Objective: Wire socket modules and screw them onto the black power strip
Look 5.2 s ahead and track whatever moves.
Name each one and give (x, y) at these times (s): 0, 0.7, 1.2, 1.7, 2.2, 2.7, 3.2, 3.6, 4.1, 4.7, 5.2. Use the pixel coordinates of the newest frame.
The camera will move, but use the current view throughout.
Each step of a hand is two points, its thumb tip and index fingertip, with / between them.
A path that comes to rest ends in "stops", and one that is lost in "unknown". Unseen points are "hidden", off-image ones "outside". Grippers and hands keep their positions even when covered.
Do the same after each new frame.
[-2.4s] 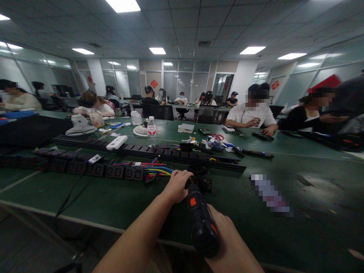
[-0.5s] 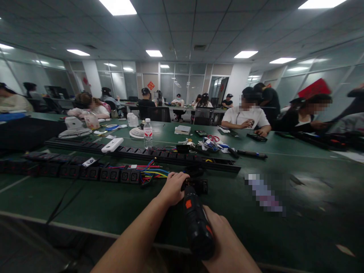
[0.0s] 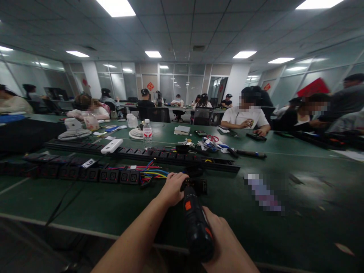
black and orange cordless screwdriver: (195, 221) (194, 222) (194, 222) (194, 221) (193, 222) (194, 220) (194, 220) (194, 220) (194, 220) (202, 228) (210, 229)
right hand: (197, 233)/(191, 221) (196, 235)/(190, 221) (195, 235)/(191, 219) (195, 236)/(190, 220) (194, 236)/(189, 219) (195, 234)/(190, 220) (196, 233)/(190, 220) (196, 233)/(190, 221) (195, 231)/(189, 220) (203, 245)/(194, 214) (209, 240)/(204, 215)

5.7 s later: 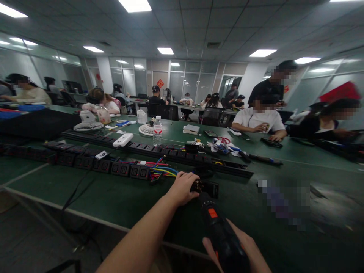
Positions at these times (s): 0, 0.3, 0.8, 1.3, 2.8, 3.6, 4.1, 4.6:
black and orange cordless screwdriver: (220, 231) (209, 223) (209, 228) (206, 229) (207, 228) stops
right hand: (211, 245)/(210, 233) (205, 234)/(204, 228) (213, 243)/(205, 229) (209, 244)/(201, 227) (208, 239)/(201, 226) (211, 243)/(201, 229) (208, 242)/(201, 229) (212, 242)/(204, 231)

